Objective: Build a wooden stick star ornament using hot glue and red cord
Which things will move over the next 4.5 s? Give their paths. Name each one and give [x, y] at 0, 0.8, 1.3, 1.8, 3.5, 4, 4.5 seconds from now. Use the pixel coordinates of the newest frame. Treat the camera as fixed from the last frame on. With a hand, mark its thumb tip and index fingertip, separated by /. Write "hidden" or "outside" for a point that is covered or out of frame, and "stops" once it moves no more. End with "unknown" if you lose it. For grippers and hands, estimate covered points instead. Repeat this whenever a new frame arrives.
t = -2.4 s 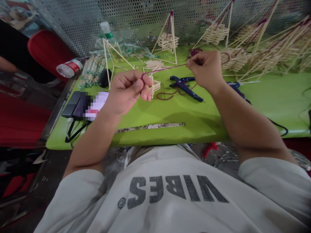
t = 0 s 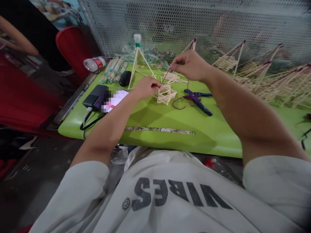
dark red cord: [166, 76] [154, 61] [140, 60] [142, 62] [146, 60] [143, 57] [141, 53]
left hand: [157, 89]/[160, 90] [148, 75]/[149, 76] [138, 77]/[141, 81] [140, 81]/[144, 83] [141, 77]/[145, 78] [141, 74]/[144, 73] [139, 73]/[143, 73]
right hand: [170, 67]/[170, 72] [160, 49]/[158, 52] [140, 44]/[140, 40] [138, 48]/[140, 45] [151, 50]/[149, 40] [138, 44]/[141, 40] [137, 36]/[142, 34]

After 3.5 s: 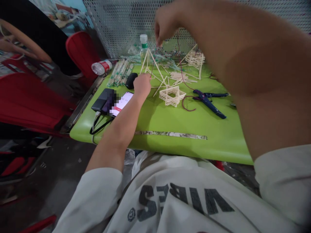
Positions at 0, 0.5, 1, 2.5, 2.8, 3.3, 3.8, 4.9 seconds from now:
dark red cord: [154, 60] [150, 57] [148, 53] [149, 53] [149, 53] [151, 50] [153, 47] [192, 67]
left hand: [148, 79]/[152, 79] [148, 75]/[152, 74] [147, 74]/[150, 74] [147, 73]/[150, 75] [147, 73]/[150, 76] [146, 74]/[150, 76] [146, 75]/[150, 77] [173, 89]/[174, 90]
right hand: [159, 49]/[158, 39] [145, 44]/[149, 39] [145, 36]/[149, 33] [142, 35]/[148, 35] [143, 37]/[148, 35] [148, 38]/[152, 33] [152, 29]/[157, 24] [209, 43]/[219, 50]

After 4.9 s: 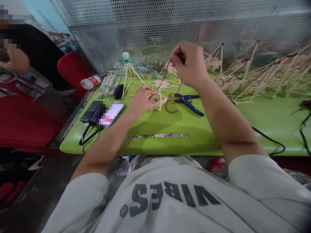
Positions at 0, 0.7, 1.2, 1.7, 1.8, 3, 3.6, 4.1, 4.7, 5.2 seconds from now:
dark red cord: [163, 78] [174, 85] [173, 81] [176, 92] [177, 95] [167, 103] [120, 71] [152, 86] [164, 96] [161, 94]
dark blue cutter: [185, 101] [185, 101] [185, 101] [185, 101] [185, 101] [185, 101] [204, 75] [166, 92] [171, 119] [174, 130]
left hand: [154, 96]/[156, 97] [176, 105]/[174, 105] [174, 101]/[172, 100] [167, 103]/[166, 90] [155, 99]/[160, 84] [167, 95]/[166, 106] [122, 65]/[130, 86] [152, 83]/[154, 97] [163, 96]/[160, 112] [162, 95]/[160, 105]
right hand: [166, 60]/[175, 65] [189, 46]/[166, 57] [184, 41]/[168, 46] unknown

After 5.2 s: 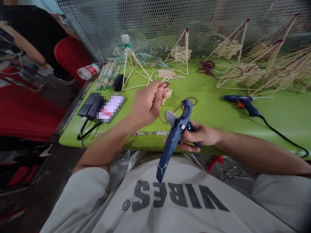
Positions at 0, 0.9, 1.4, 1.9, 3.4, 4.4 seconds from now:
dark red cord: [165, 85] [167, 91] [165, 89] [169, 116] [180, 108] [179, 73]
dark blue cutter: [178, 129] [179, 109] [179, 105] hidden [206, 90] hidden
left hand: [166, 87]/[163, 99] [163, 96]/[160, 98] [158, 95]/[158, 99] [159, 88]/[159, 97] [186, 109]/[175, 118] [143, 75]/[149, 89]
right hand: [182, 135]/[182, 146] [181, 110]/[177, 123] [177, 108]/[182, 119] [268, 26]/[230, 54] [176, 113]/[183, 106] [219, 65]/[224, 65]

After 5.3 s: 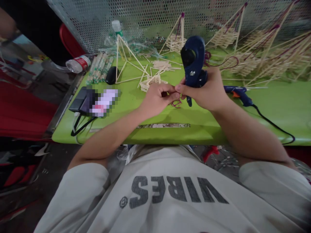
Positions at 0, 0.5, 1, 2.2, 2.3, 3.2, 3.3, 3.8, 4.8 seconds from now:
dark red cord: [176, 98] [173, 94] [172, 96] [178, 94] [180, 90] [176, 75] [178, 75] [163, 80] [146, 70]
dark blue cutter: [194, 71] [202, 71] [202, 77] [209, 75] [213, 71] [215, 61] [213, 62] [200, 72] [180, 96]
left hand: [189, 94]/[179, 98] [179, 88]/[176, 95] [176, 86]/[174, 95] [180, 95]/[178, 100] [179, 95]/[178, 99] [158, 80]/[165, 89] [153, 75]/[161, 87] [137, 59]/[149, 80] [138, 67]/[151, 68]
right hand: [170, 88]/[181, 87] [180, 84]/[183, 81] [175, 92]/[176, 85] [182, 83]/[188, 84] [185, 78]/[194, 80] [193, 65]/[199, 69] [191, 66]/[198, 70] [179, 78]/[187, 80] [178, 103]/[165, 100]

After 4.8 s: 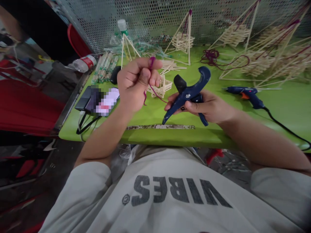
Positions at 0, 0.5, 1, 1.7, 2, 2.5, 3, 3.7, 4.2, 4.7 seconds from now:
dark red cord: [151, 70] [167, 79] [170, 84] [164, 97] [166, 94] [154, 88] [163, 82] [146, 73] [145, 73] [169, 112]
dark blue cutter: [186, 97] [185, 100] [183, 100] [183, 98] [183, 99] [224, 61] [189, 89] [187, 94] [186, 99] [193, 100]
left hand: [143, 67]/[156, 68] [162, 80]/[164, 81] [166, 88]/[163, 85] [171, 90]/[170, 88] [159, 91]/[162, 96] [146, 66]/[152, 69] [151, 75]/[160, 70] [118, 59]/[125, 54] [171, 41]/[173, 38] [176, 99]/[180, 79]
right hand: [183, 105]/[170, 101] [178, 111]/[168, 107] [176, 110]/[170, 105] [178, 105]/[171, 105] [181, 107]/[171, 109] [209, 76]/[206, 69] [184, 102]/[179, 102] [185, 101]/[174, 102] [182, 108]/[166, 101] [191, 109]/[175, 106]

